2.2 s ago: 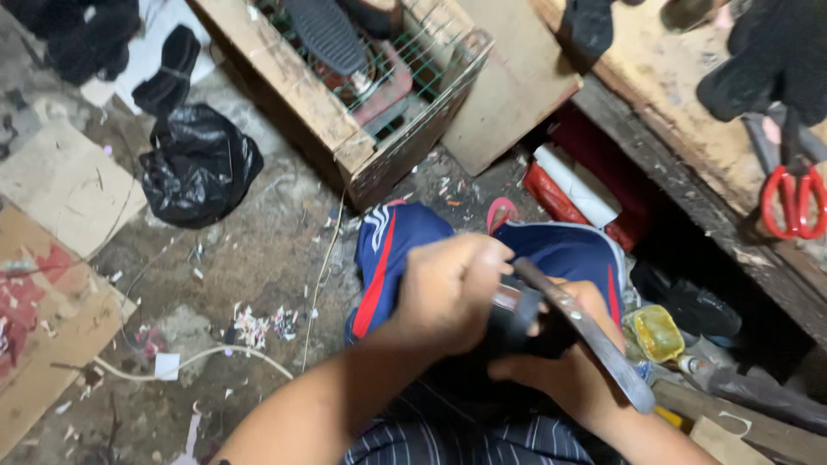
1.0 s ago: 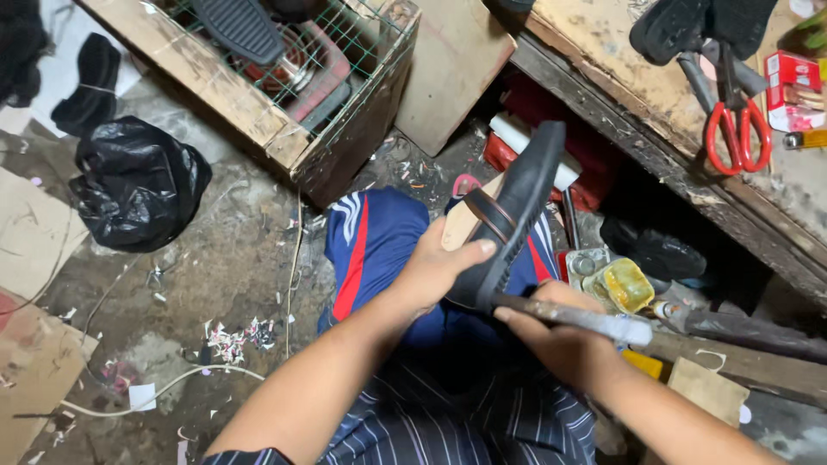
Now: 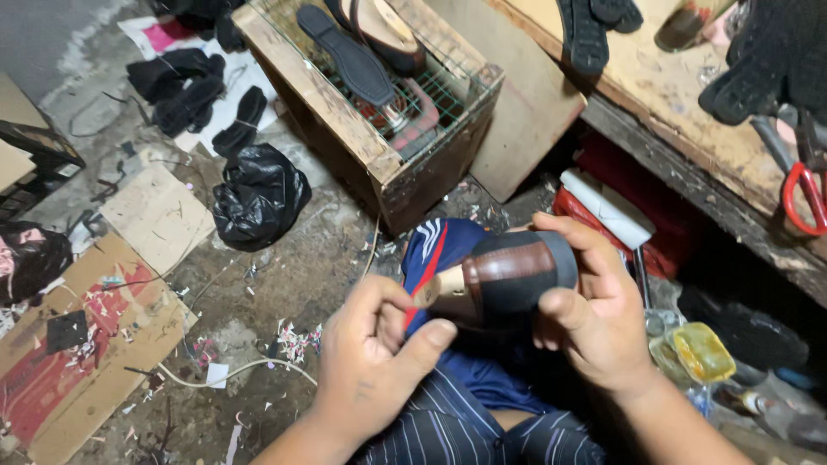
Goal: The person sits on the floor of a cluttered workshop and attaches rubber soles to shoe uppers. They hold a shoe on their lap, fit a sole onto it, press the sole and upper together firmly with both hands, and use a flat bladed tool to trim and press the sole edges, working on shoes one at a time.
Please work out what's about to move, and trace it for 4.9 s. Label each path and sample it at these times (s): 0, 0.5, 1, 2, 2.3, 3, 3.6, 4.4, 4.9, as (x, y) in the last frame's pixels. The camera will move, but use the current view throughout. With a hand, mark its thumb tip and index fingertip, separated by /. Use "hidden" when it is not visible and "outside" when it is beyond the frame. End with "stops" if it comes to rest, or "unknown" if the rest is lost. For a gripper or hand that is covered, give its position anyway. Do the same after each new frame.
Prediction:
black strap shoe with ribbed sole attached: (498, 278) (467, 312) (457, 291) (469, 308) (474, 310) (458, 296) (451, 293) (473, 272) (434, 303)
left hand: (441, 334)/(402, 317) (486, 314)/(474, 263) (455, 269)/(451, 237) (470, 271)/(464, 251) (479, 276)/(470, 255) (443, 245)/(453, 234) (456, 263)/(447, 234) (454, 248)/(439, 221) (437, 236)/(453, 217)
right hand: (543, 300)/(539, 227) (512, 273)/(494, 260) (498, 287)/(492, 256) (498, 301)/(493, 273) (499, 290)/(500, 273) (491, 309)/(478, 261) (488, 319)/(485, 279) (495, 306)/(498, 259) (618, 423)/(620, 396)

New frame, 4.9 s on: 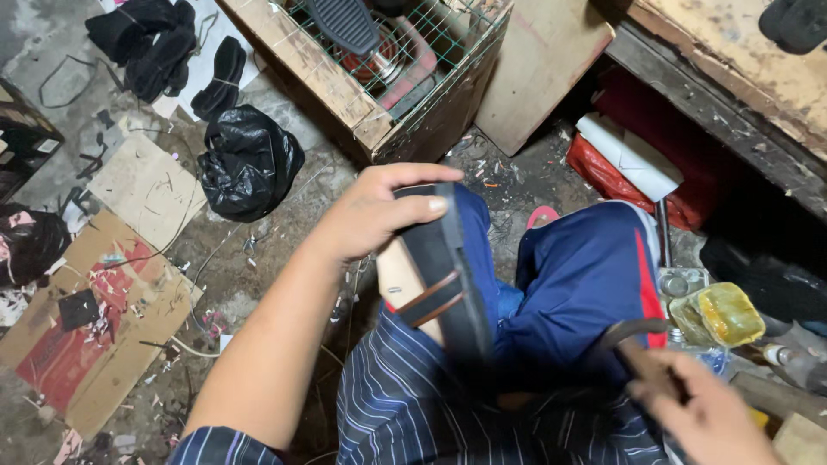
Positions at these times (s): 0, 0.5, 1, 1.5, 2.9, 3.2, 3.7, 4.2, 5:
black strap shoe with ribbed sole attached: (437, 284) (470, 290) (470, 276) (460, 289) (527, 226) (529, 237) (529, 237) (549, 314) (542, 287)
cobbler's hammer with wooden handle: (640, 351) (584, 254) (531, 219) (560, 258) (685, 259) (706, 297) (586, 370) hidden hidden
left hand: (437, 211)/(454, 185) (499, 225)/(502, 200) (504, 221)/(506, 201) (477, 214)/(481, 204) (479, 219)/(464, 194) (472, 235)/(465, 208) (452, 213)/(454, 240) (509, 263)/(500, 195) (584, 326)/(542, 192)
right hand: (634, 390)/(637, 362) (548, 277)/(548, 275) (500, 268)/(522, 239) (524, 269)/(534, 281) (667, 287)/(664, 246) (675, 317)/(690, 278) (603, 413)/(601, 376) (600, 408)/(594, 298) (570, 363)/(565, 298)

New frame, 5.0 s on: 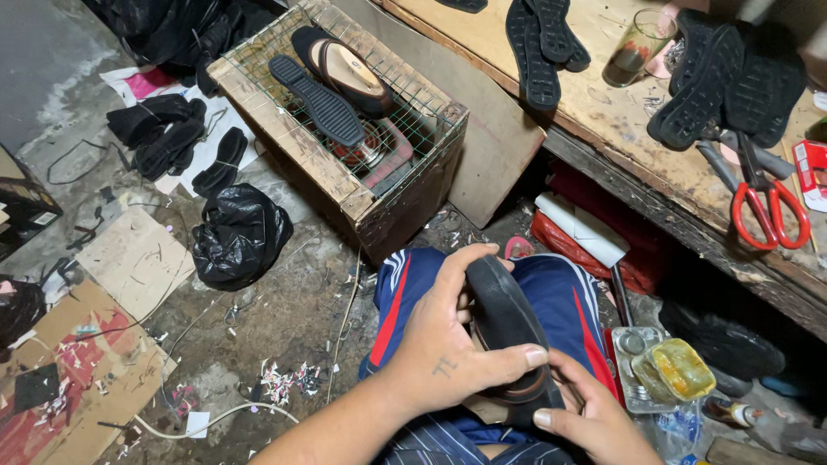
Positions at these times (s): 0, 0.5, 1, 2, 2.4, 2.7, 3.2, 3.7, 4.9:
black strap shoe with ribbed sole attached: (507, 338) (468, 342) (486, 382) (445, 359) (424, 337) (411, 338) (479, 327) (523, 321) hidden
cobbler's hammer with wooden handle: hidden (569, 411) (658, 386) (566, 353) (547, 314) (573, 398) hidden hidden hidden
left hand: (533, 359)/(494, 250) (500, 379)/(512, 278) (520, 292)/(524, 352) (471, 243)/(478, 285) (423, 211)/(436, 249) (393, 212)/(407, 245) (392, 199)/(423, 224) (424, 260)/(446, 245) (475, 231)/(472, 225)
right hand: (542, 418)/(534, 355) (563, 439)/(583, 401) (592, 400)/(606, 394) (487, 326)/(512, 334) (527, 324)/(532, 304) (571, 426)/(585, 393) (583, 375)/(511, 366) (646, 389)/(581, 340) unknown

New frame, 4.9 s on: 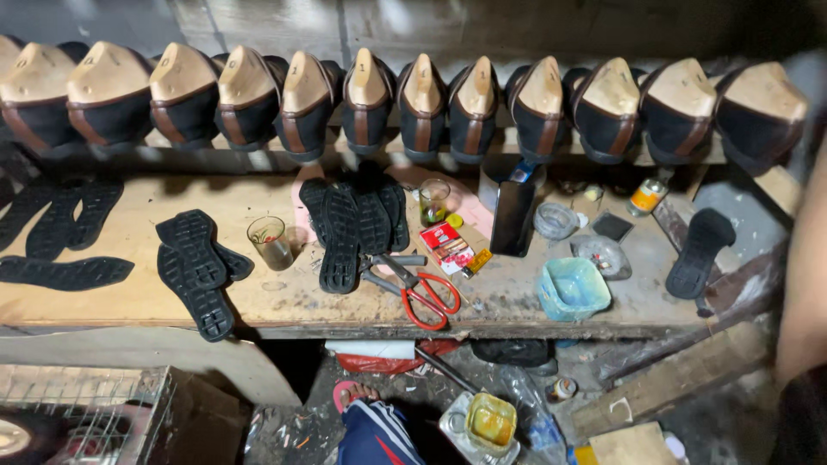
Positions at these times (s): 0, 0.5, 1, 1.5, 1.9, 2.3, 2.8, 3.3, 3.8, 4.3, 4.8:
cobbler's hammer with wooden handle: hidden hidden outside (457, 410) (435, 293) (416, 309) stops
black strap shoe upper on wooden last, pink underside: (19, 437) (19, 437) (19, 437) (19, 437) (19, 437) (19, 437) (19, 437) (19, 437) (19, 437) (19, 437) outside
second black strap shoe upper on wooden last, pink underside: hidden hidden hidden hidden hidden hidden hidden hidden outside (374, 407) (373, 410)
left hand: (276, 440)/(277, 428) outside/(269, 460) outside outside outside outside outside outside outside (200, 458)/(175, 435) (61, 393)/outside
right hand: (784, 61)/(795, 49) (488, 386)/(491, 377) outside (469, 446)/(471, 418) (441, 307)/(452, 286) (422, 255)/(438, 224) (324, 100)/(318, 47) (347, 183)/(365, 127) outside/(324, 435) (422, 394)/(390, 406) (406, 406)/(388, 402)

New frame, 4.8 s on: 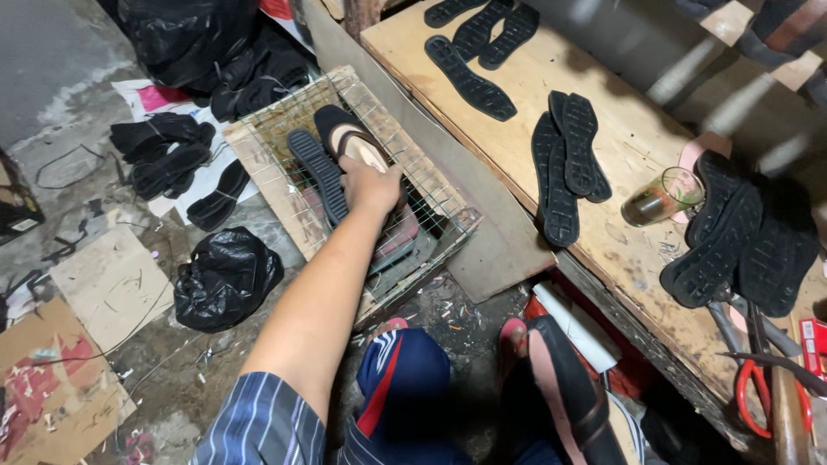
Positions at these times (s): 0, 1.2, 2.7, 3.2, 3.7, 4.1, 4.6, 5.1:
black strap shoe upper on wooden last, pink underside: (357, 150) (268, 333) hidden (296, 295) (339, 385) (408, 401) (406, 379) (291, 284)
second black strap shoe upper on wooden last, pink underside: (575, 394) (367, 152) (368, 160) stops
left hand: (401, 166)/(347, 161) (274, 371)/(262, 357) (338, 260)/(320, 247) (306, 286)/(302, 271) (328, 412)/(354, 398) (397, 435)/(386, 361) (371, 411)/(362, 344) (310, 318)/(275, 303)
right hand: (604, 422)/(575, 392) (390, 192)/(402, 156) (556, 410)/(565, 390) (524, 403)/(535, 378) (375, 459)/(378, 382) (477, 400)/(449, 382) (501, 390)/(470, 342) (543, 408)/(557, 388)

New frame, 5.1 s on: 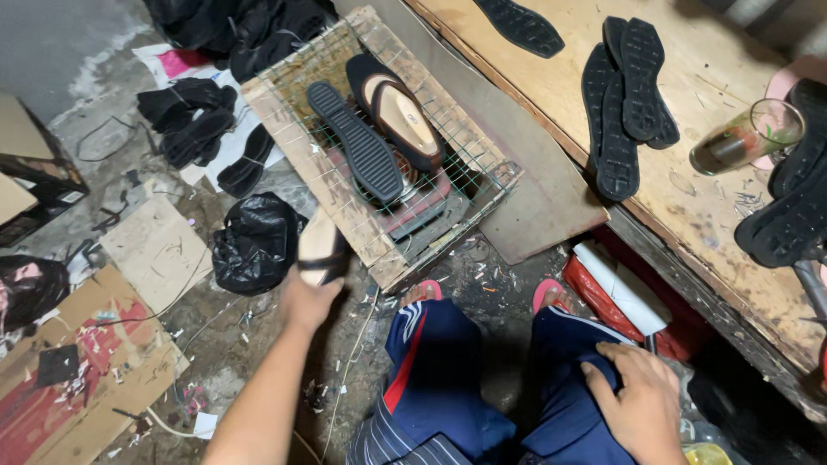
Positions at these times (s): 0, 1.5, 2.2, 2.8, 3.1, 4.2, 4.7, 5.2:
black strap shoe upper on wooden last, pink underside: (322, 248) (316, 225) (484, 403) (489, 415) (482, 416) (517, 447) stops
black rubber sole: (786, 222) (786, 222) (786, 222) (786, 222) (786, 222) (569, 335) (600, 359) outside
left hand: (342, 282)/(307, 267) (348, 231)/(312, 227) (429, 452)/(451, 384) (438, 410)/(448, 363) (423, 385)/(430, 340) (436, 318)/(498, 269) (451, 289)/(486, 298) (367, 307)/(401, 298)
right hand: (586, 372)/(601, 352) (596, 372)/(606, 357) outside/(550, 386) (545, 463)/(553, 394) (684, 310)/(727, 285) (590, 445)/(599, 401) (706, 433)/(698, 401) outside

